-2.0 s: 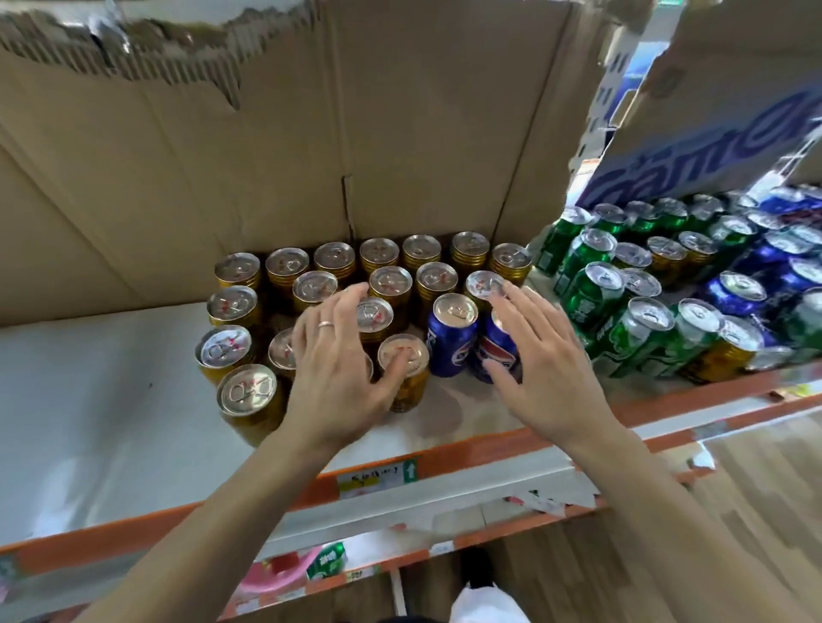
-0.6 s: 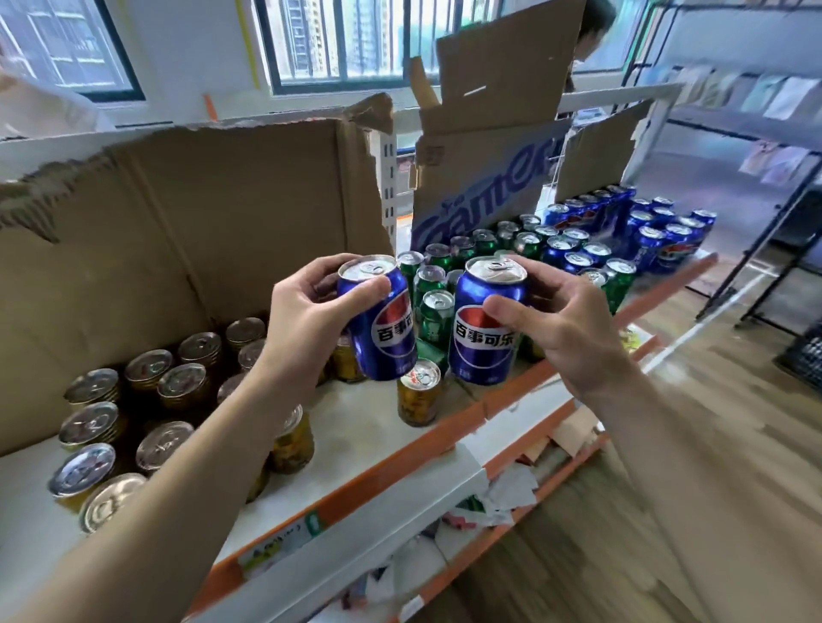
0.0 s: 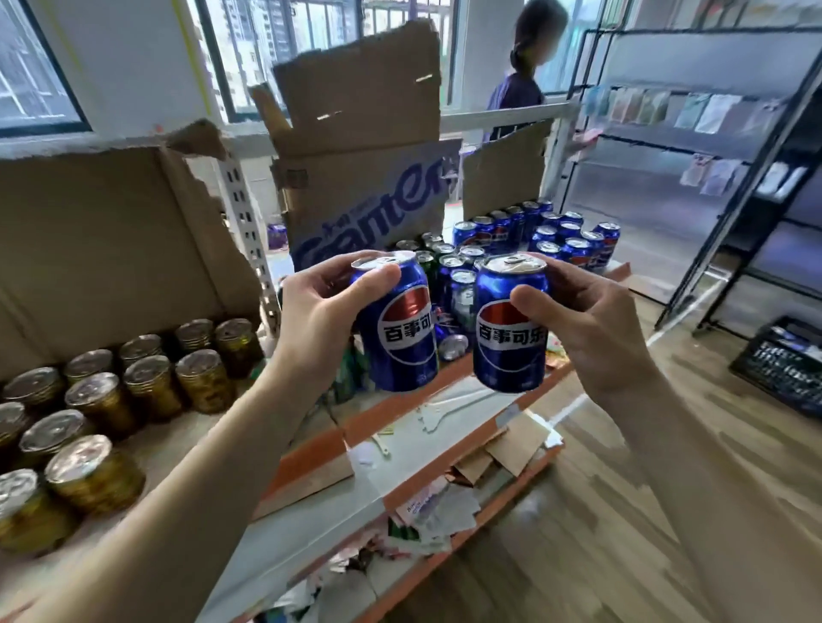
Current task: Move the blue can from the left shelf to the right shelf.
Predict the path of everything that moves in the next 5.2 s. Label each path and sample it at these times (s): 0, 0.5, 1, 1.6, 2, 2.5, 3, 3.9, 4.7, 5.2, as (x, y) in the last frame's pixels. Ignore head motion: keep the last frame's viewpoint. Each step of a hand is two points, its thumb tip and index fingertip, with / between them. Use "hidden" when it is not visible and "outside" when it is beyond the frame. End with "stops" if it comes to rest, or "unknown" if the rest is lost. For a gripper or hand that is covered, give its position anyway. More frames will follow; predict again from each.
blue Pepsi can: (397, 322) (500, 318) (525, 268) (603, 241) (645, 226) (589, 205) (551, 185) (529, 211) (522, 231) (524, 231)
blue Pepsi can: (511, 322) (596, 316) (610, 278) (670, 249) (703, 223) (650, 202) (610, 175) (566, 194) (551, 216) (552, 214)
left hand: (390, 272)/(393, 260) (520, 282)/(506, 261) (538, 240)/(529, 225) (622, 223)/(609, 206) (662, 207)/(645, 192) (599, 186)/(591, 181) (562, 167)/(547, 163) (542, 197)/(525, 192) (536, 218)/(513, 217) (539, 220)/(519, 217)
right hand: (517, 301)/(516, 264) (602, 292)/(600, 259) (616, 259)/(624, 238) (676, 234)/(681, 212) (709, 206)/(703, 191) (658, 190)/(650, 176) (617, 161)/(611, 153) (566, 186)/(562, 177) (554, 209)/(554, 209) (566, 211)/(547, 209)

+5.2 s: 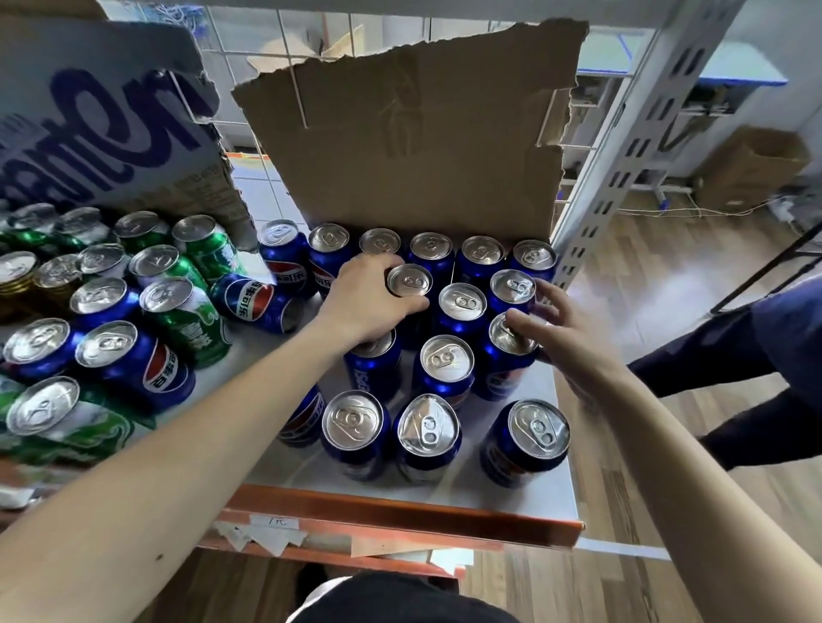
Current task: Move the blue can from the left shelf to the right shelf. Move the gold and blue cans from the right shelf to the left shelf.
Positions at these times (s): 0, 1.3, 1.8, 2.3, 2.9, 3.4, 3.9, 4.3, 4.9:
left hand: (428, 300)/(406, 267) (141, 335)/(123, 289) outside outside outside outside outside outside outside
right hand: (505, 315)/(521, 278) (210, 332)/(225, 252) outside outside outside outside outside outside outside

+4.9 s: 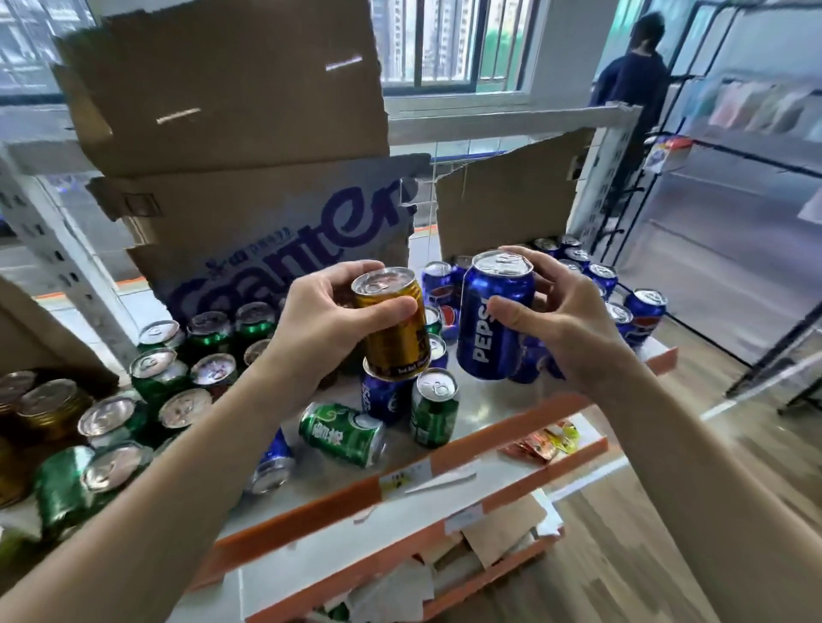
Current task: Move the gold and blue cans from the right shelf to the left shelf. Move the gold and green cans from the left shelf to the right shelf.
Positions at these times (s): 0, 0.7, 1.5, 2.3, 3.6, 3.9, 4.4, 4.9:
gold can: (392, 322) (574, 318) (483, 269) (463, 286) outside outside outside outside
blue Pepsi can: (493, 316) (664, 311) (534, 257) (502, 309) hidden hidden hidden hidden
left hand: (410, 308)/(388, 266) (611, 310)/(553, 271) (508, 262)/(471, 236) (481, 286)/(458, 253) (149, 622)/(18, 583) outside outside outside
right hand: (491, 313)/(497, 255) (667, 313)/(663, 260) (524, 256)/(539, 219) (492, 310)/(503, 283) (212, 573)/(163, 478) outside outside outside

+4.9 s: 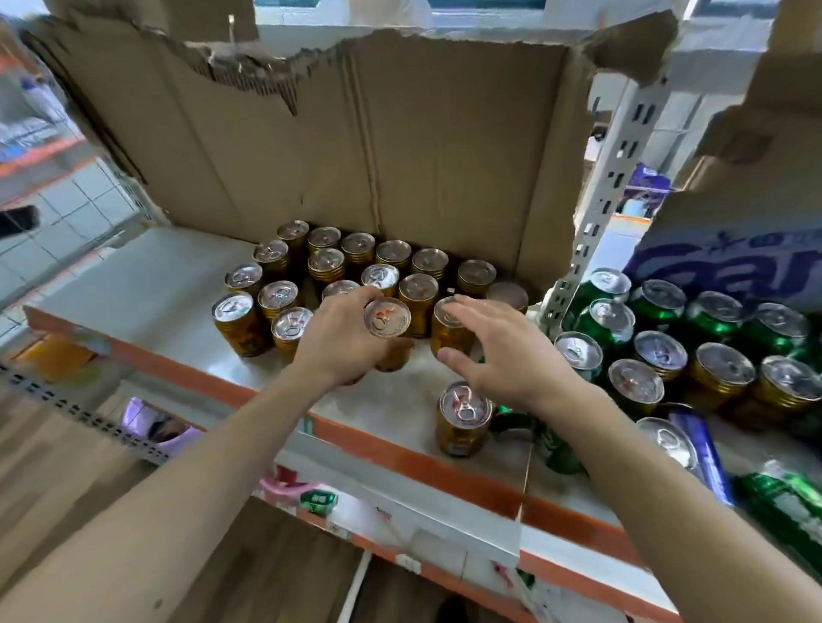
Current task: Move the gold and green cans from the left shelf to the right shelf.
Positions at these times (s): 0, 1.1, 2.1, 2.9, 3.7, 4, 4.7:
gold can: (462, 419) (462, 419) (462, 419) (424, 387) (407, 365) stops
green Sprite can: (511, 417) (511, 417) (511, 417) (511, 417) (511, 417) (514, 388) (517, 404)
left hand: (415, 341)/(387, 301) (369, 343)/(384, 295) (452, 427)/(471, 365) (429, 420)/(425, 366) (422, 428)/(447, 376) (479, 422)/(532, 392) (540, 425)/(526, 372)
right hand: (438, 350)/(442, 297) (407, 354)/(438, 311) (475, 442)/(514, 392) (477, 447)/(505, 400) (486, 453)/(507, 410) (530, 489)/(554, 448) (685, 525)/(693, 509)

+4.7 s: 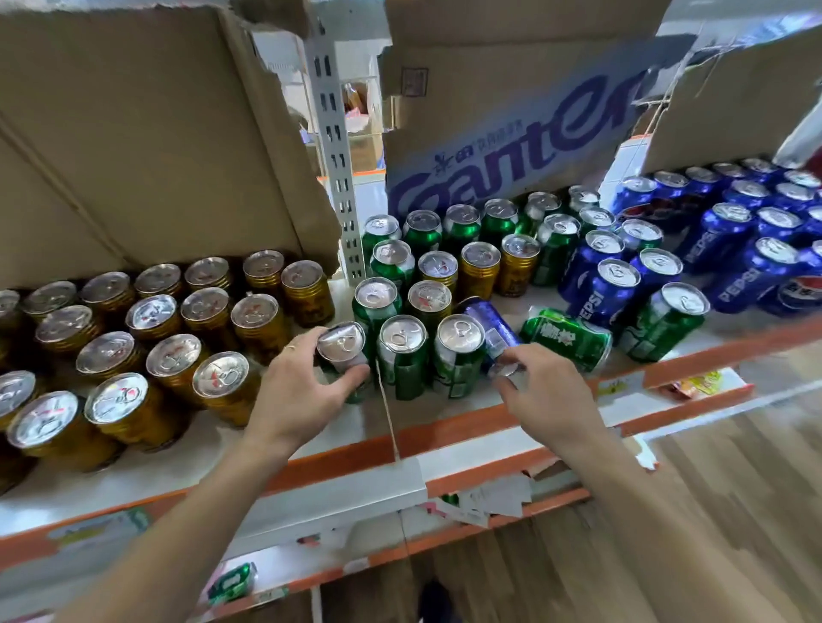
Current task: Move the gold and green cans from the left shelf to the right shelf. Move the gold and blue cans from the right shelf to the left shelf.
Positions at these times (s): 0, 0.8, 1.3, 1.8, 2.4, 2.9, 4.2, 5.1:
blue Pepsi can: (491, 334) (481, 314) (523, 291) (576, 256) (353, 400) (159, 443) (344, 410) outside
gold can: (430, 308) (437, 299) (441, 288) (433, 262) (182, 462) outside (245, 385) (245, 385)
left hand: (368, 368)/(339, 331) (453, 306)/(423, 281) (456, 286)/(433, 260) (433, 229)/(407, 197) (144, 469)/(131, 416) outside (228, 419)/(219, 360) outside/(808, 381)
right hand: (496, 381)/(497, 367) (481, 336)/(497, 302) (517, 293)/(537, 262) (612, 244)/(572, 230) (367, 359)/(339, 362) (164, 412)/(153, 389) (346, 408)/(369, 344) outside

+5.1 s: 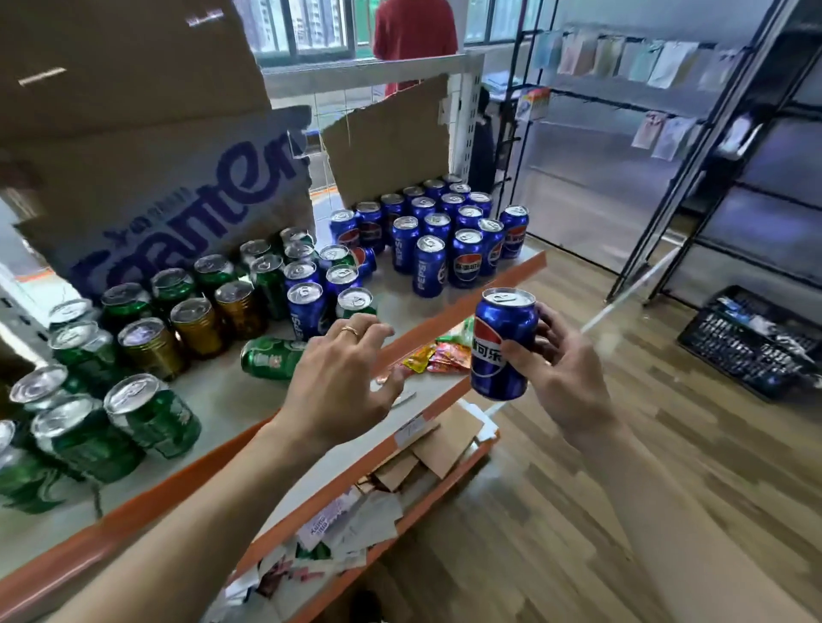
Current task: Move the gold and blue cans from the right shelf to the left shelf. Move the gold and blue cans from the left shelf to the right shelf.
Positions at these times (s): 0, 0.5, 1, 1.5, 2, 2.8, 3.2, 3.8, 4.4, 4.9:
blue Pepsi can: (502, 343) (468, 274) (428, 277) (424, 282) (424, 273) (424, 273) (424, 273) (424, 273) (424, 273) hidden
left hand: (403, 371)/(387, 337) (414, 284)/(400, 263) (387, 291)/(372, 274) (387, 296)/(368, 286) (385, 300)/(360, 293) (303, 321)/(273, 318) (253, 316)/(230, 305) (221, 313)/(205, 296) (205, 321)/(187, 300) (207, 319)/(185, 304)
right hand: (501, 346)/(522, 299) (466, 281)/(477, 244) (424, 290)/(444, 255) (426, 301)/(432, 262) (432, 273)/(426, 246) (347, 281)/(333, 248) (309, 276)/(300, 246) (269, 277)/(262, 251) (286, 276)/(280, 260) (297, 275)/(298, 264)

